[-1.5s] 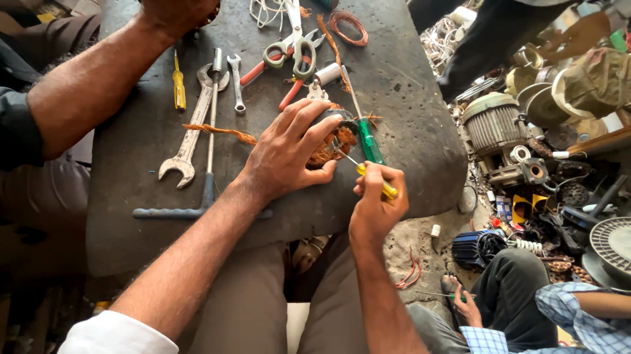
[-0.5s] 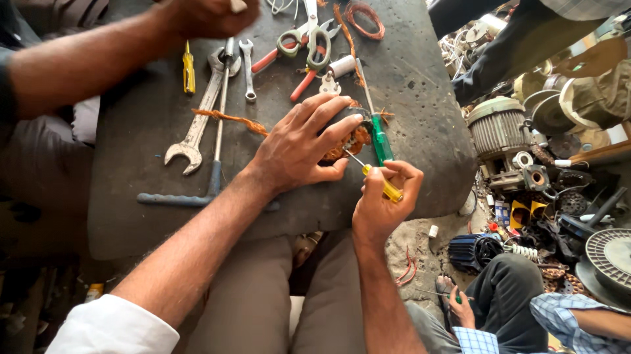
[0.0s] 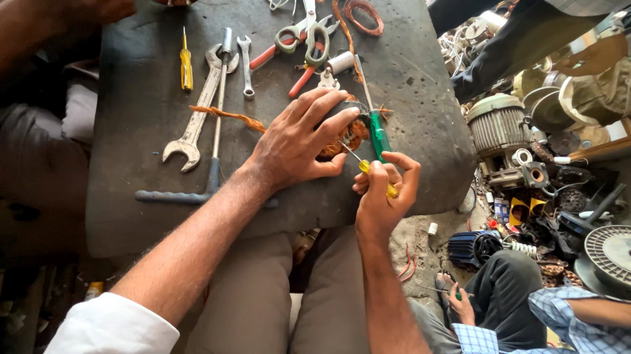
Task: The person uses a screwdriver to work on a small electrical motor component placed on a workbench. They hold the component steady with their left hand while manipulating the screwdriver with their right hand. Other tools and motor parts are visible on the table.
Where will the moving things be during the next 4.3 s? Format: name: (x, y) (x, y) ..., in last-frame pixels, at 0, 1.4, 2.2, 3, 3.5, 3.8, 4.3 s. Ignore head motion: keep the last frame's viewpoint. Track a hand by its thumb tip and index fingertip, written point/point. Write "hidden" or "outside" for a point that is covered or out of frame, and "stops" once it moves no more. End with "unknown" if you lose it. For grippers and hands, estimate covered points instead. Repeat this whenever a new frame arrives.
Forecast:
small yellow-handled screwdriver: (372, 172) (371, 173) (361, 168) (361, 159) (366, 162) (373, 167) (375, 166)
right hand: (378, 165)/(387, 155) (369, 168)/(386, 159) (358, 153)/(366, 150) (351, 154)/(354, 140) (368, 154)/(359, 150) (379, 156)/(368, 157) (383, 156)/(374, 155)

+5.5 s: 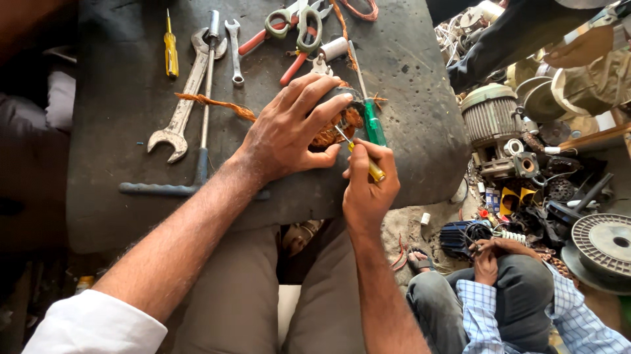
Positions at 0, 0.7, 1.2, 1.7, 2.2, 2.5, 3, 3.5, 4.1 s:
small yellow-handled screwdriver: (361, 156) (358, 154) (360, 159) (376, 162) (367, 160) stops
right hand: (359, 148)/(356, 142) (351, 147)/(349, 140) (358, 150)/(355, 147) (382, 153)/(375, 153) (373, 152)/(366, 152) (376, 151)/(365, 152) (373, 154)/(368, 155) stops

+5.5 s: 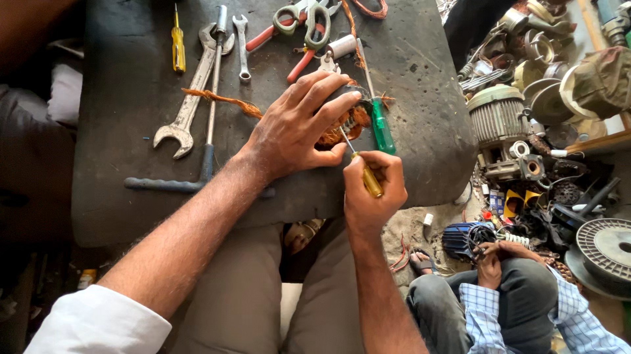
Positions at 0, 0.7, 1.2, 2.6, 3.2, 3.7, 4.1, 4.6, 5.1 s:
right hand: (358, 158)/(363, 155) (357, 153)/(362, 155) (360, 149)/(362, 151) (357, 145)/(359, 146) (362, 155)/(364, 158) (357, 158)/(363, 158) (362, 152)/(366, 153) (359, 149)/(363, 151) (359, 148)/(363, 150)

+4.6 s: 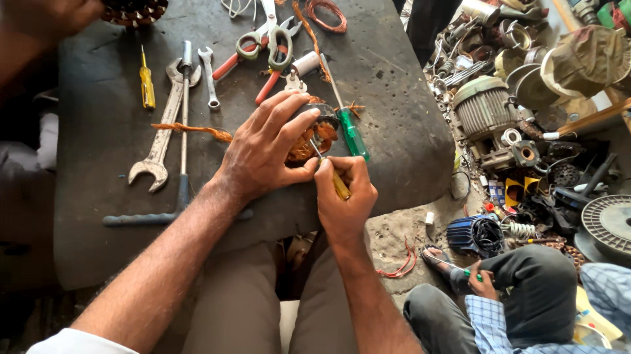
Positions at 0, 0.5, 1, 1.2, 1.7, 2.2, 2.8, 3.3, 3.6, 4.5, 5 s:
small yellow-handled screwdriver: (332, 173) (331, 171) (330, 169) (335, 173) (344, 181) (343, 176) (342, 176) (347, 166) (347, 162) (341, 174) (336, 175)
right hand: (326, 161)/(331, 163) (325, 160)/(329, 161) (325, 158)/(328, 156) (331, 162)/(334, 162) (343, 169)/(344, 173) (344, 166)/(344, 166) (345, 167)/(342, 166) (355, 157)/(345, 159) (355, 152)/(346, 155) (333, 165)/(332, 158) (326, 161)/(327, 161)

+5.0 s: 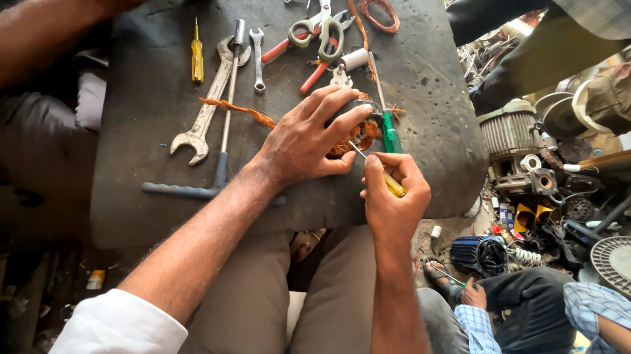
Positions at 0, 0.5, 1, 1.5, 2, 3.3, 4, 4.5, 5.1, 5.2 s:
small yellow-handled screwdriver: (380, 172) (369, 174) (372, 165) (366, 165) (363, 173) (379, 176) (385, 169) stops
right hand: (373, 156)/(373, 157) (364, 155)/(362, 155) (367, 145)/(364, 144) (352, 152)/(358, 141) (352, 161)/(354, 155) (381, 157)/(377, 165) (396, 148)/(386, 162) (403, 151)/(388, 162) (395, 156)/(388, 168) (393, 156)/(385, 169)

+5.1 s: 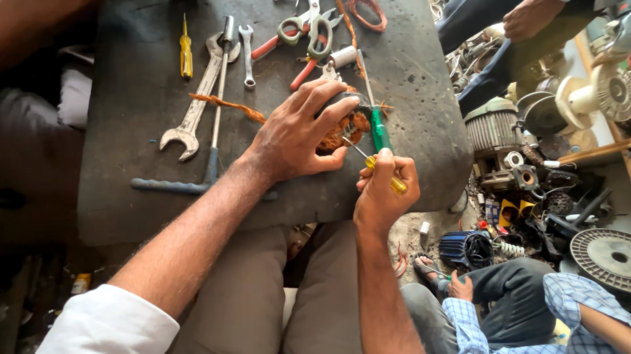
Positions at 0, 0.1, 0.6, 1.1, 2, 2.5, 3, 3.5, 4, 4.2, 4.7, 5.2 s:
small yellow-handled screwdriver: (378, 167) (377, 166) (379, 158) (379, 162) (371, 168) (367, 160) (360, 161) (376, 170) (366, 167) (366, 167) (382, 174) (375, 172)
right hand: (386, 151)/(380, 163) (384, 151)/(376, 164) (387, 141)/(378, 154) (389, 142)/(371, 147) (363, 165)/(360, 151) (357, 146)/(356, 144) (350, 146)/(352, 139) (368, 159)/(368, 154) (356, 156)/(359, 148) (356, 154)/(356, 149) (374, 162)/(373, 159) (367, 157)/(367, 157)

